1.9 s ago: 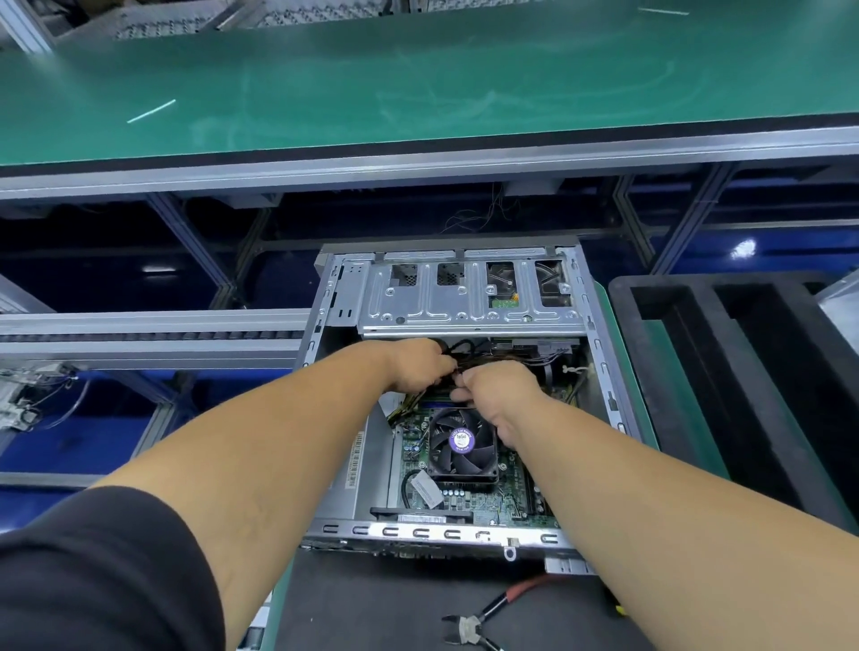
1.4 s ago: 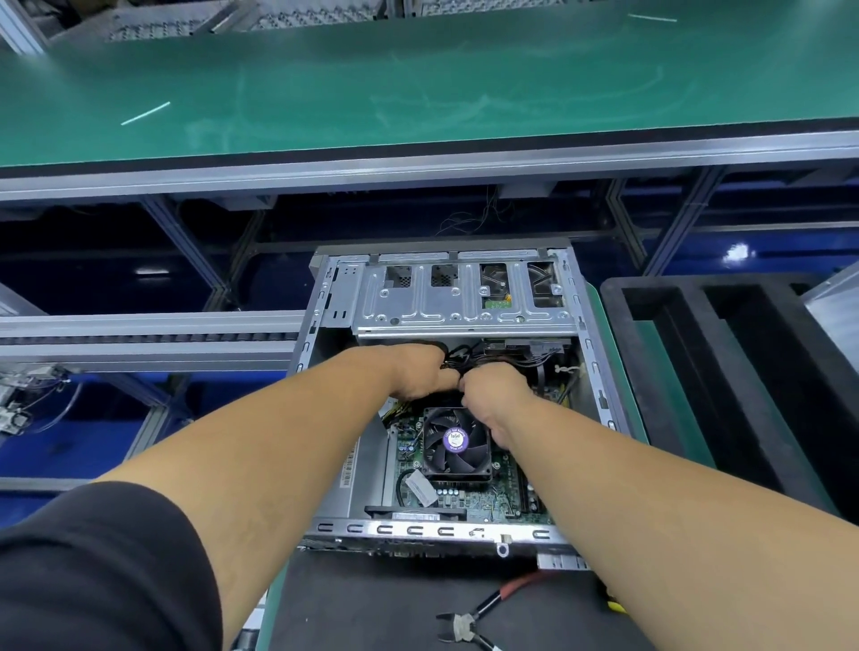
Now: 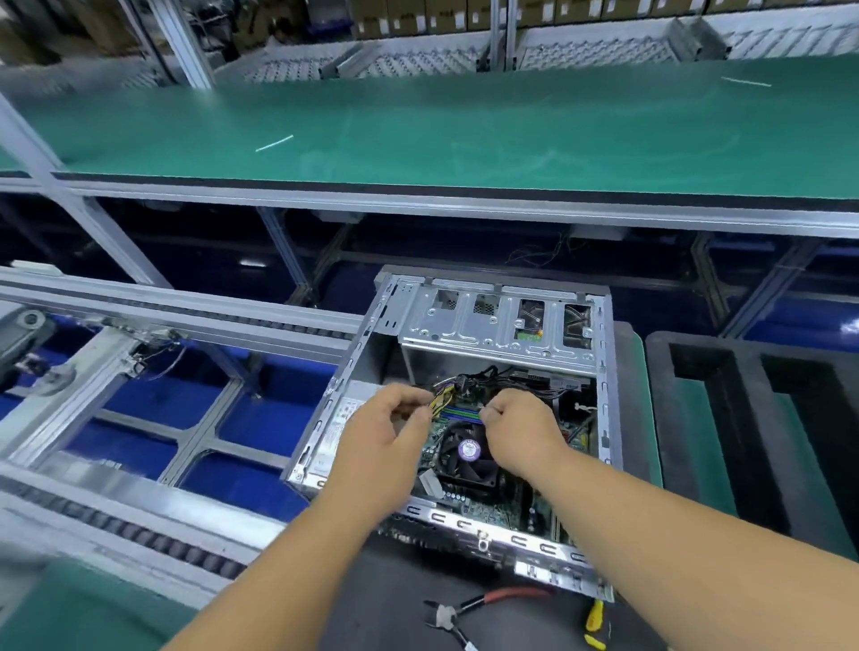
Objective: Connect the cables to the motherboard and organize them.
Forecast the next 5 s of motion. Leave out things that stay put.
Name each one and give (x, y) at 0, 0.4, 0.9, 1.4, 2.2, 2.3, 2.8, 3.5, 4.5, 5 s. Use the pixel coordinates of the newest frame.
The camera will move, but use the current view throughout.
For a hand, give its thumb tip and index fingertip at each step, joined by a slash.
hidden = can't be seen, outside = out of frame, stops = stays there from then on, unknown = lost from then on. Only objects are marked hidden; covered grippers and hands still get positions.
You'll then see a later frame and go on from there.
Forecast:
red-handled cutting pliers: (466, 613) (466, 613) (474, 636) (328, 559) (439, 413) (432, 420) (427, 420) (438, 434) hidden hidden
left hand: (424, 408)/(435, 401) (423, 518)/(398, 563) (460, 630)/(446, 650) (383, 532)/(421, 518) (481, 416)/(456, 418) (470, 415)/(464, 423) (451, 399)/(450, 422) (470, 415)/(428, 399) (432, 392)/(443, 376) (425, 392)/(441, 368)

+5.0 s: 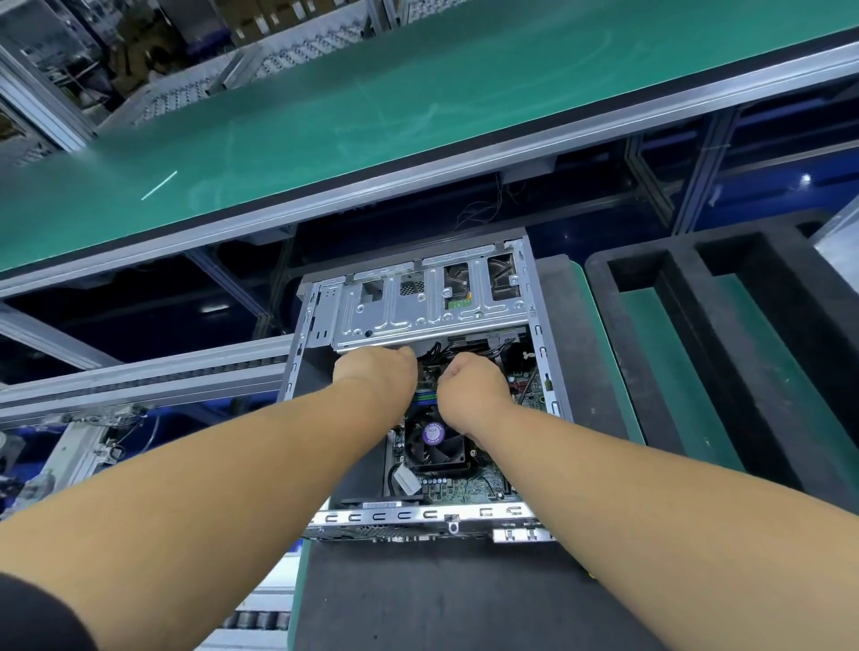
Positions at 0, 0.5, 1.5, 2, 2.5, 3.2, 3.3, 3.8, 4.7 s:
red-handled cutting pliers: hidden (393, 394) (619, 609) (701, 601) (702, 334) (588, 360) (590, 362) (614, 365) (614, 365)
left hand: (374, 390)/(384, 360) (394, 424)/(373, 408) (614, 562)/(600, 593) outside (652, 504)/(675, 437) (438, 436)/(444, 433) (460, 459)/(457, 460) (464, 449)/(478, 448) (479, 466)/(477, 467)
right hand: (451, 387)/(447, 386) (467, 395)/(470, 408) (817, 600)/(780, 566) (685, 625)/(648, 619) (743, 358)/(715, 342) (615, 359)/(614, 351) (614, 363)/(613, 344) (542, 420)/(511, 421) (543, 436)/(507, 427)

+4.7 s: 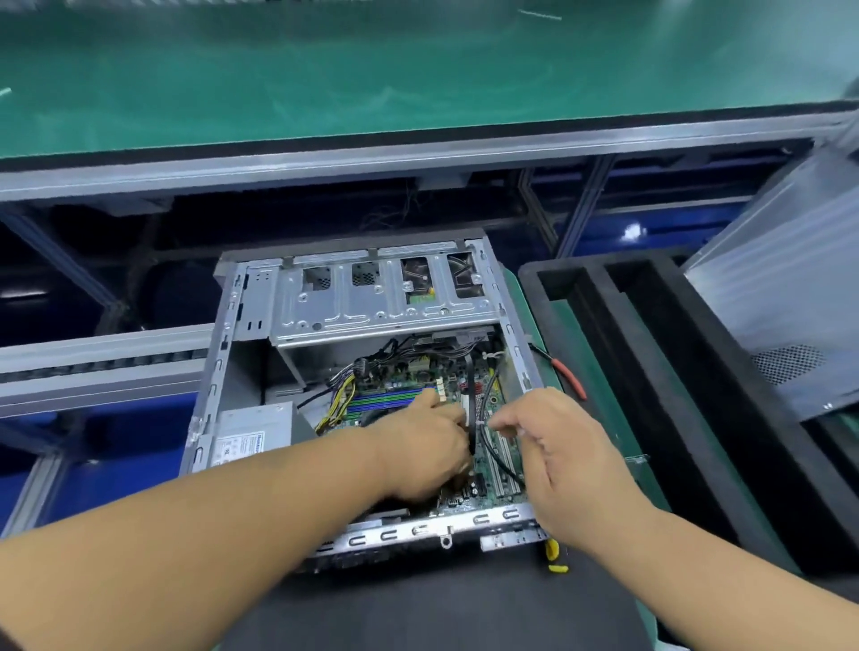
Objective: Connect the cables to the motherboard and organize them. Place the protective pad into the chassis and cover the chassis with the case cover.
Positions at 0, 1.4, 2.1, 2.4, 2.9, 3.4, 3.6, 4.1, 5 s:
clear inflatable protective pad: (789, 275) outside outside (530, 336) (419, 481) (412, 518) (404, 526) (407, 494) (423, 502)
left hand: (444, 472)/(440, 473) outside outside (557, 260)/(547, 222) (263, 442)/(273, 399) (262, 505)/(325, 461) (288, 485)/(325, 476) (241, 425)/(306, 416) (300, 542)/(384, 496)
right hand: (535, 434)/(495, 427) outside outside (660, 193)/(596, 176) (538, 400)/(501, 363) (505, 474)/(489, 454) (553, 485)/(520, 462) (512, 410)/(472, 409) (563, 487)/(475, 447)

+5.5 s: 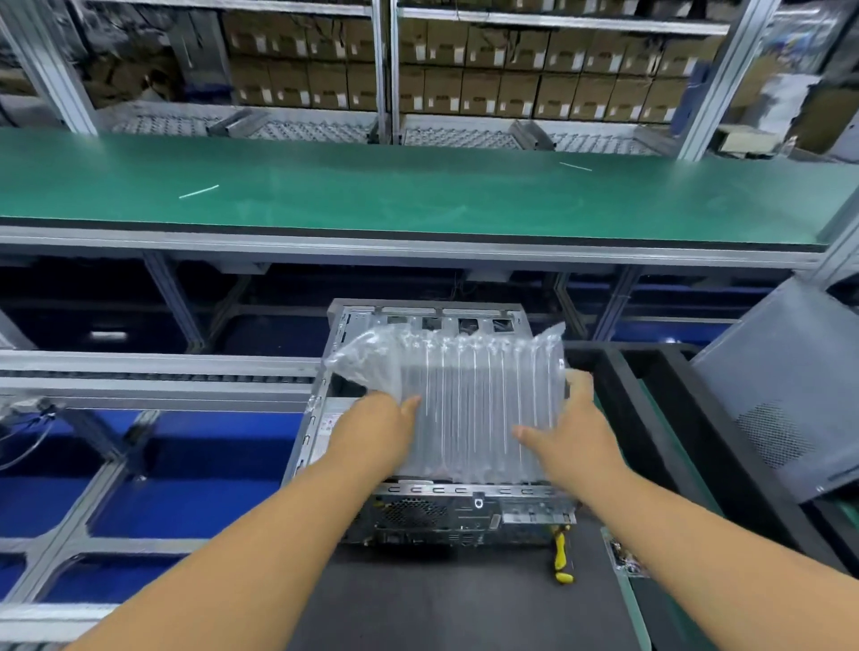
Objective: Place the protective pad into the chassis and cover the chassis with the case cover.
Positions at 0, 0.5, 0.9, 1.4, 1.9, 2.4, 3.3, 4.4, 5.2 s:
clear inflatable protective pad: (459, 403) (455, 418) (457, 423) (457, 425) (460, 426) (513, 422) (513, 422) (513, 422) hidden
gray vented case cover: (789, 383) (789, 383) (789, 383) (789, 383) (789, 383) (789, 383) (763, 344) (809, 300) (435, 399)
left hand: (411, 400)/(386, 417) (425, 420)/(398, 366) (434, 431)/(440, 381) (459, 443)/(466, 401) (449, 427)/(425, 381) (553, 350)/(534, 341) (817, 348)/(794, 347) (769, 168)/(774, 197) (333, 387)/(320, 382)
right hand: (514, 422)/(545, 392) (480, 454)/(451, 402) (474, 449)/(463, 403) (492, 465)/(490, 431) (484, 454)/(488, 408) (583, 388)/(572, 361) outside/(840, 384) outside (534, 408)/(528, 400)

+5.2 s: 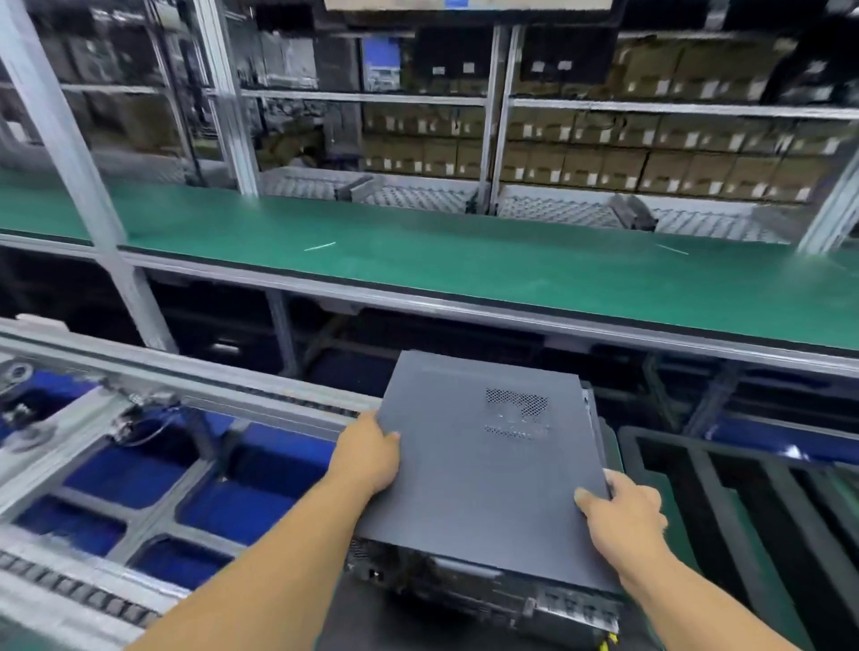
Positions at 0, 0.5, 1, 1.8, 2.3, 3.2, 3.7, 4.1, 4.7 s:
gray vented case cover: (486, 463) (485, 474) (488, 476) (501, 487) (490, 472) (482, 452) stops
yellow and black screwdriver: (608, 642) (608, 642) (608, 642) (608, 642) (608, 642) (618, 641) outside outside outside
left hand: (394, 432)/(384, 426) (427, 451)/(396, 414) (451, 468)/(419, 418) (486, 569)/(472, 464) (484, 557)/(470, 459) (582, 563)/(567, 501) outside outside outside
right hand: (585, 494)/(580, 484) (553, 504)/(582, 466) (530, 477)/(571, 437) (518, 400)/(550, 369) (517, 395)/(547, 373) outside/(620, 636) outside outside outside

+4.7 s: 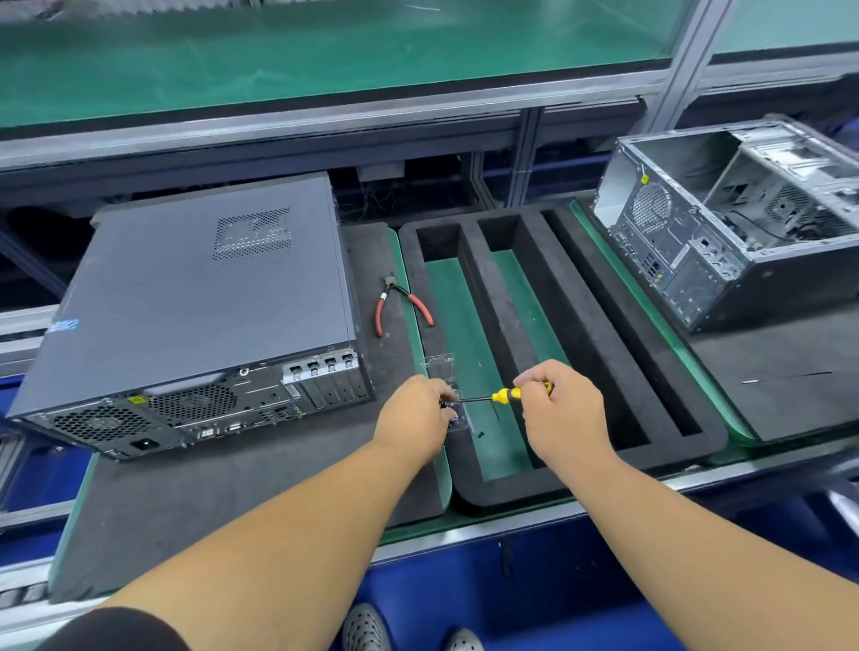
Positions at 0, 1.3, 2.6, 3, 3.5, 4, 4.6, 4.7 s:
yellow and black screwdriver: (505, 395) (507, 389) (364, 423) (353, 421) (352, 433) (352, 416) (360, 430) (354, 429)
left hand: (448, 407)/(450, 395) (446, 385)/(452, 388) (325, 346)/(347, 360) (336, 375)/(351, 362) (338, 368)/(353, 365) (352, 355)/(345, 378) (348, 378)/(355, 386) (352, 380)/(351, 390)
right hand: (536, 386)/(515, 389) (547, 387)/(519, 383) (384, 449)/(366, 437) (366, 442)/(348, 434) (357, 447)/(345, 432) (343, 440)/(332, 452) (373, 429)/(333, 452) (363, 423)/(333, 444)

